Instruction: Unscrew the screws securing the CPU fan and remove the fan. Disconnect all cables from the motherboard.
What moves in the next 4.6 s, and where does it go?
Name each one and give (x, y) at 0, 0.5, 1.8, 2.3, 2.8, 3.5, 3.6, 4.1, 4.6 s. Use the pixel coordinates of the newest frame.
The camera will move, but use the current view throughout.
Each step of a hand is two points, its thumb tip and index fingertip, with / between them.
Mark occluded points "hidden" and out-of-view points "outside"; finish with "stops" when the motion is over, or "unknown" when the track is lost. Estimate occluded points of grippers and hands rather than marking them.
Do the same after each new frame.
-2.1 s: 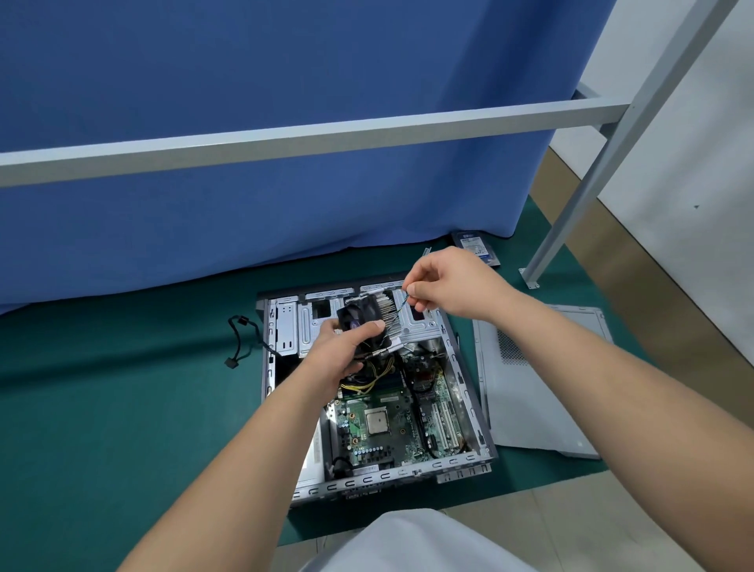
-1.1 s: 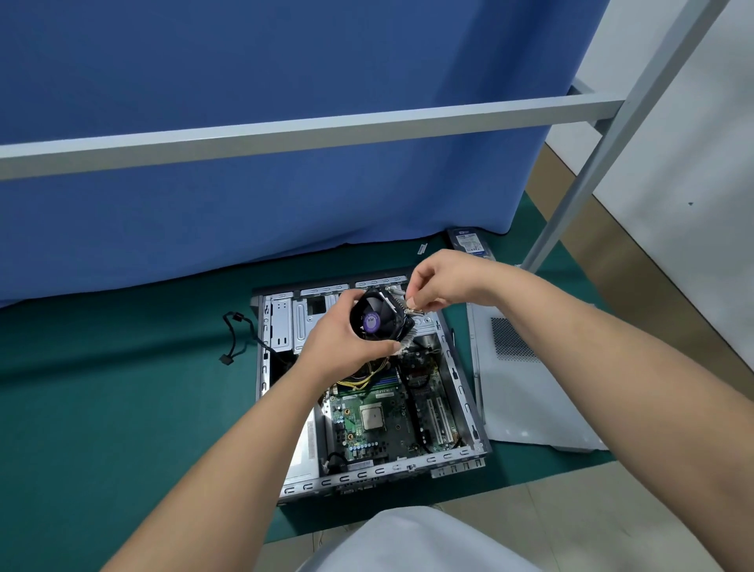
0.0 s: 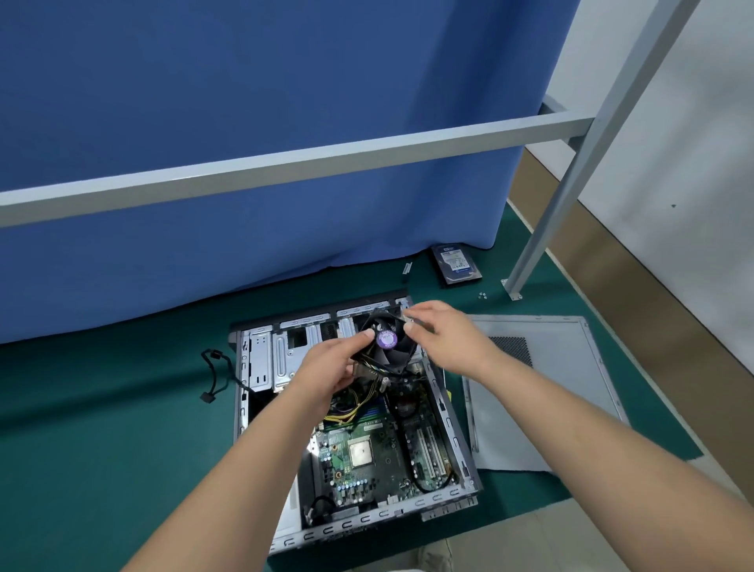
black CPU fan with heatsink: (388, 342) (431, 318) (457, 247) (455, 248) stops
left hand: (373, 335)/(369, 348) (420, 299)/(413, 319) (401, 287)/(395, 298) (401, 286)/(396, 298) (401, 286)/(394, 300) (383, 370)/(383, 351) (366, 409)/(370, 395) (352, 475)/(355, 474) (314, 418)/(316, 381)
right hand: (404, 324)/(401, 315) (425, 339)/(435, 297) (452, 250)/(466, 242) (446, 250)/(462, 243) (443, 257)/(461, 244) (408, 370)/(419, 336) (408, 389)/(416, 349) (410, 405)/(405, 368) (401, 481)/(404, 482)

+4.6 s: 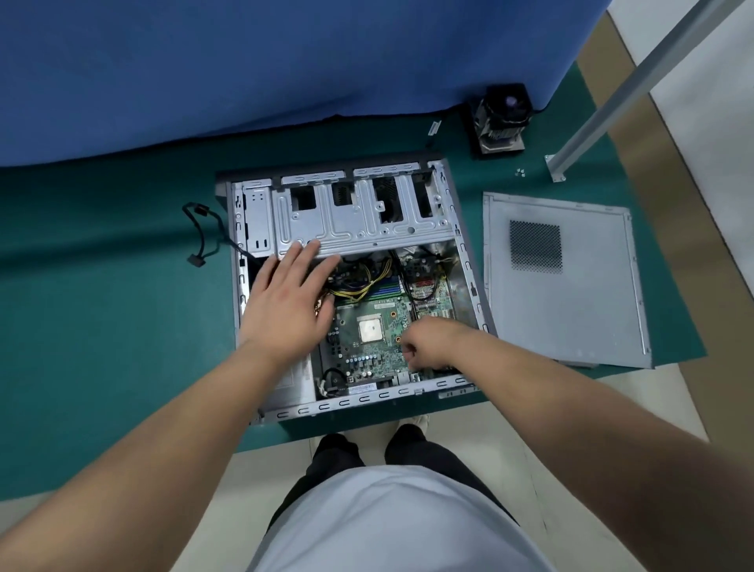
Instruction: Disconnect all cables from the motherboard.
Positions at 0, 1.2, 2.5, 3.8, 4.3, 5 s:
left hand: (328, 295)/(330, 254) (324, 295)/(330, 251) (323, 295)/(330, 251) (391, 381)/(396, 362) (388, 372)/(388, 371) (392, 378)/(382, 372)
right hand: (413, 361)/(417, 362) (424, 350)/(421, 357) (427, 353)/(420, 359) (395, 378)/(395, 361) (407, 372)/(402, 362) (393, 371)/(395, 353)

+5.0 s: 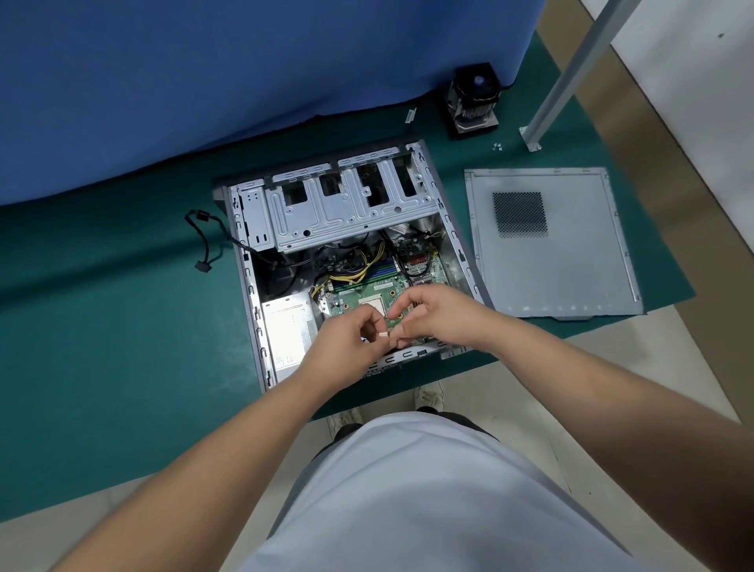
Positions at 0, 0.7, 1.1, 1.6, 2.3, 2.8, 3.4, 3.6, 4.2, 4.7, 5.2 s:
black cable with orange plug: hidden hidden hidden hidden (442, 333) (442, 333) (460, 332) stops
left hand: (394, 341)/(383, 336) (380, 350)/(381, 347) (378, 349)/(387, 348) (373, 344)/(388, 348) (379, 348)/(384, 346) (409, 319)/(395, 333) (457, 313)/(451, 314) (448, 316)/(448, 312) (451, 317)/(450, 313) stops
right hand: (394, 334)/(394, 319) (405, 338)/(396, 346) (407, 337)/(396, 343) (408, 336)/(396, 344) (406, 234)/(394, 193) (388, 224)/(376, 193) stops

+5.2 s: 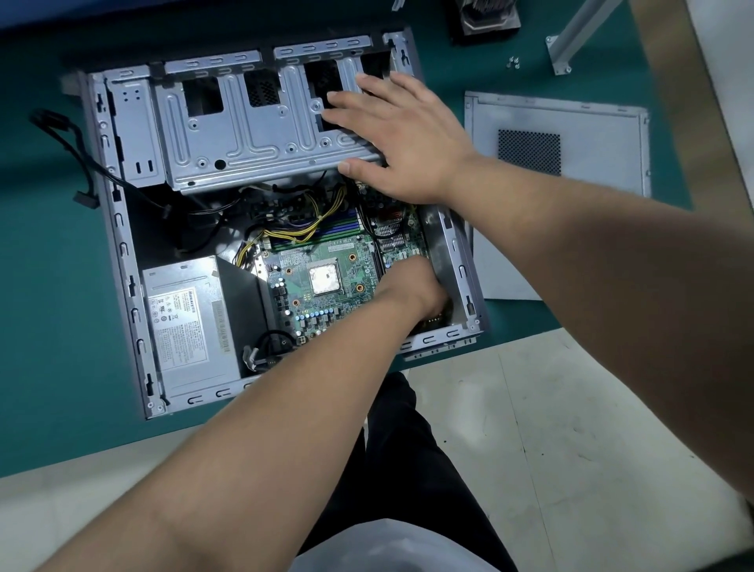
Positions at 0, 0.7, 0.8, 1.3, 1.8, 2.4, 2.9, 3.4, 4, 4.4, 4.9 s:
black cable with orange plug: (431, 322) (406, 332) stops
left hand: (427, 292)/(429, 298) (399, 253)/(400, 238) (392, 254)/(398, 230) (401, 221)/(399, 199) (411, 200)/(396, 202) (408, 201)/(399, 214) (408, 203)/(399, 216) (411, 198)/(400, 212) (410, 198)/(399, 213) (410, 196)/(406, 206) (418, 207)/(408, 218)
right hand: (343, 159)/(332, 108) (356, 136)/(342, 93) (353, 134)/(336, 87) (314, 106)/(288, 53) (312, 111)/(287, 52) (311, 115)/(288, 54) (312, 114)/(290, 53) (312, 113)/(290, 52) (313, 112)/(291, 53) (312, 109)/(291, 49) (313, 108)/(292, 47)

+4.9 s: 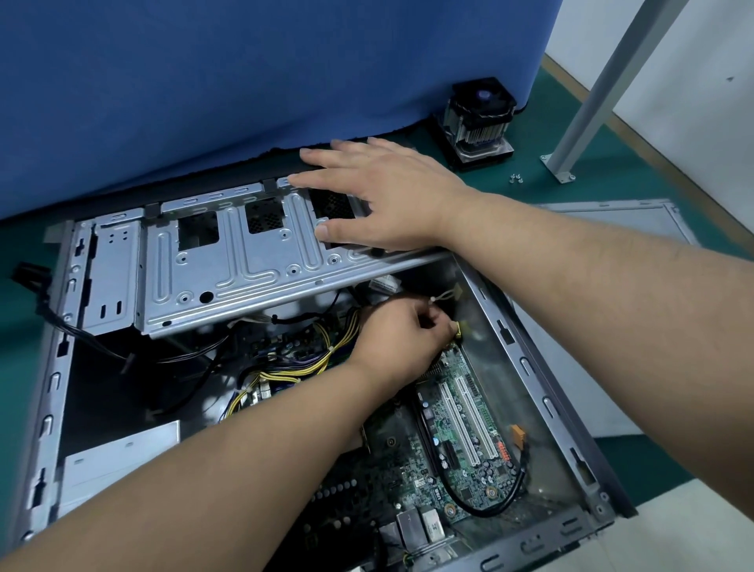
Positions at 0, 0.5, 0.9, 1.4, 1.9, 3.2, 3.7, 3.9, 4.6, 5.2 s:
left hand: (451, 323)/(441, 337) (405, 320)/(412, 297) (421, 302)/(419, 290) (420, 305)/(421, 298) (421, 307)/(419, 291) (420, 303)/(416, 289) (420, 305)/(420, 289) (420, 301)/(419, 291) (398, 372)/(413, 336) (198, 402)/(197, 327)
right hand: (318, 225)/(295, 174) (318, 225)/(295, 173) (318, 226)/(295, 174) (317, 227)/(294, 175) (319, 226)/(294, 175) (317, 225)/(295, 174) (316, 223)/(296, 174) (317, 224)/(295, 175) (319, 223)/(298, 176) (379, 305)/(365, 262)

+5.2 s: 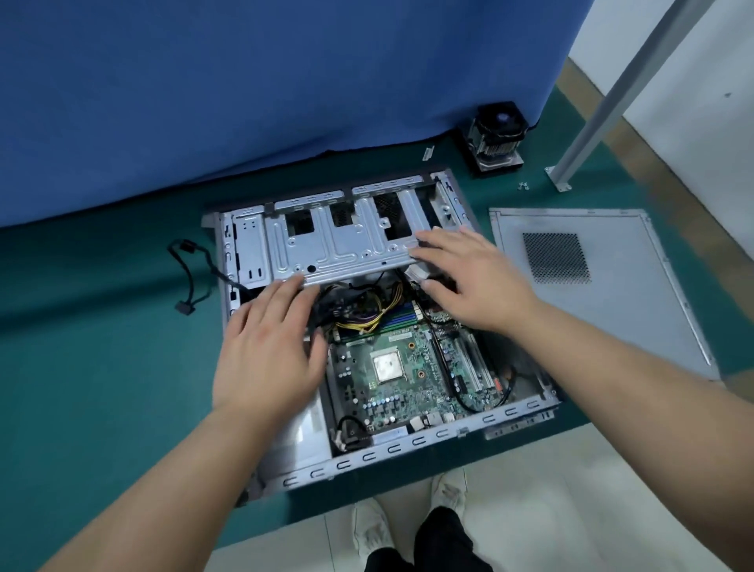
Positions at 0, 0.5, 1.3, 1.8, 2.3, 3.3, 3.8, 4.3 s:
black drive power cable: (217, 270) (217, 270) (226, 318) (234, 322) (225, 326) (210, 316) stops
left hand: (319, 330)/(311, 287) (313, 329)/(305, 307) (325, 319)/(308, 328) (349, 330)/(335, 323) (317, 321)/(316, 322) (343, 308)/(323, 326) (343, 311)/(330, 340) (343, 309)/(330, 342)
right hand: (424, 280)/(414, 251) (376, 318)/(370, 295) (365, 311)/(363, 311) (358, 321)/(342, 295) (410, 307)/(389, 291) (382, 295)/(372, 285) (380, 292)/(369, 285) (384, 291)/(374, 289)

